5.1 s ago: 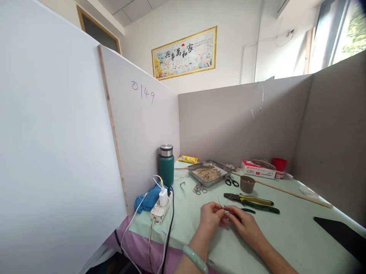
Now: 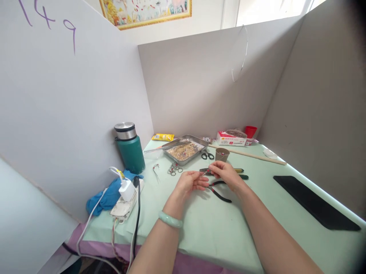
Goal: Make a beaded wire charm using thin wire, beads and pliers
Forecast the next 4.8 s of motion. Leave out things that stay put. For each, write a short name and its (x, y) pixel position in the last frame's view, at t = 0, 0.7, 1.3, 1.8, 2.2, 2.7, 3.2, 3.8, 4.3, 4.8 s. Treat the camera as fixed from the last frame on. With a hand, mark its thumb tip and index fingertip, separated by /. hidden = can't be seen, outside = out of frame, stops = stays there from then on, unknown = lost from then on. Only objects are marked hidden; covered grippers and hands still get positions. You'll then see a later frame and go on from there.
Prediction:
left hand: (202, 173)/(205, 175) (209, 178)/(211, 178) (207, 173)/(209, 174) (207, 174)/(211, 180) (210, 178)/(212, 179) (207, 176)/(210, 178) (205, 174)/(205, 172) (201, 171)/(203, 171) (204, 175)/(203, 168) (206, 177)/(208, 180)
right hand: (209, 166)/(211, 170) (210, 168)/(213, 173) (209, 168)/(213, 174) (207, 170)/(211, 176) (210, 167)/(215, 173) (207, 168)/(210, 174) (208, 166)/(205, 169) (206, 170)/(208, 174) stops

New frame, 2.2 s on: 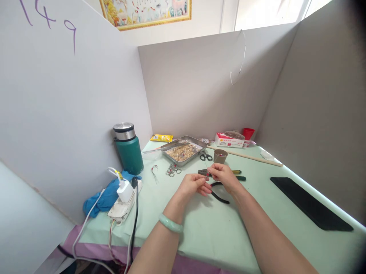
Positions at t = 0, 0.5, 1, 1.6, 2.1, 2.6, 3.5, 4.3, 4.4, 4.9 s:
thin beaded wire charm: (206, 176) (205, 175) (202, 171) (201, 172) (199, 171) (201, 175) (205, 175) (204, 177) (205, 177) (200, 172)
left hand: (208, 179)/(210, 180) (205, 177)/(208, 179) (203, 175)/(204, 173) (199, 172)/(201, 172) (203, 176)/(201, 169) (204, 178)/(206, 181) (204, 178)/(207, 179) (203, 177)/(204, 183) (203, 178)/(205, 183) (205, 175)/(206, 173)
right hand: (208, 168)/(213, 174) (205, 170)/(208, 175) (207, 167)/(203, 170) (204, 171)/(206, 175) (203, 174)/(202, 177) (204, 174)/(204, 176) (207, 169)/(209, 174) (208, 167)/(211, 173) (209, 167)/(211, 172) (203, 171)/(203, 176)

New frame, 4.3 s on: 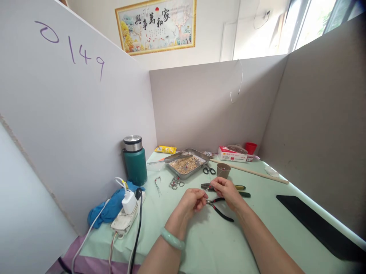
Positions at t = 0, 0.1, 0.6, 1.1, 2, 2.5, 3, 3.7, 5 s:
left hand: (206, 191)/(207, 198) (206, 192)/(208, 198) (208, 189)/(210, 187) (204, 187)/(205, 189) (201, 185)/(204, 188) (206, 186)/(206, 186) (210, 192)/(212, 194) (206, 186)/(208, 189) (205, 186)/(205, 188)
right hand: (211, 181)/(214, 187) (212, 180)/(214, 186) (206, 184)/(206, 190) (207, 187)/(208, 191) (208, 188)/(209, 192) (209, 186)/(210, 191) (213, 181)/(209, 186) (212, 179)/(207, 183) (208, 188)/(214, 193)

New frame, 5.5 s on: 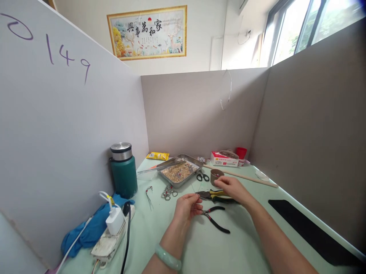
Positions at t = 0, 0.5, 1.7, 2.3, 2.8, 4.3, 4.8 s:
small bead: hidden hidden (206, 184) (207, 185) (207, 186) (204, 193) (204, 193)
left hand: (199, 195)/(199, 196) (198, 196)/(197, 198) (202, 199)/(201, 201) (202, 202)/(201, 204) (201, 202)/(200, 204) (203, 196)/(203, 198) (202, 196)/(205, 200)
right hand: (216, 181)/(218, 188) (214, 173)/(216, 173) (209, 183)/(205, 185) (211, 184)/(208, 187) (211, 184)/(209, 188) (206, 189)/(206, 193) (206, 189)/(206, 194)

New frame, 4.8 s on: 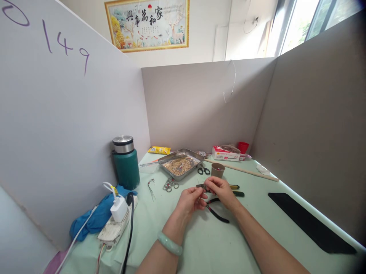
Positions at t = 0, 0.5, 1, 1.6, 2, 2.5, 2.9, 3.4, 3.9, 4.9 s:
thin beaded wire charm: (204, 188) (197, 188) (197, 187) (197, 187) (197, 187) (197, 186) (198, 186) (196, 188) (194, 184) (199, 186)
left hand: (202, 187)/(205, 191) (193, 180)/(198, 185) (195, 182)/(199, 187) (196, 184)/(199, 186) (196, 184)/(199, 186) (197, 188)/(199, 196) (197, 189)/(200, 196) (194, 191)/(197, 194) (193, 181)/(195, 186) (201, 186)/(203, 191)
right hand: (207, 181)/(206, 186) (201, 189)/(204, 195) (202, 189)/(203, 193) (202, 189)/(200, 192) (202, 188)/(201, 192) (201, 186)/(201, 189) (201, 186)/(201, 189) (198, 183)/(198, 185) (197, 184)/(198, 190) (202, 182)/(203, 188)

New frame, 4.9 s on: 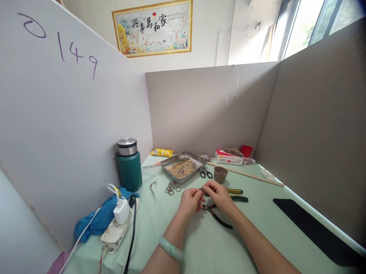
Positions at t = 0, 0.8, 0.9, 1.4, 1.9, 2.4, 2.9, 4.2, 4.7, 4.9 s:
left hand: (204, 190)/(206, 195) (209, 197)/(212, 203) (209, 198)/(212, 204) (204, 193)/(209, 197) (197, 186)/(199, 189) (205, 193)/(204, 186) (207, 193)/(210, 198) (203, 192)/(202, 192) (201, 190)/(200, 192) (208, 198)/(208, 201)

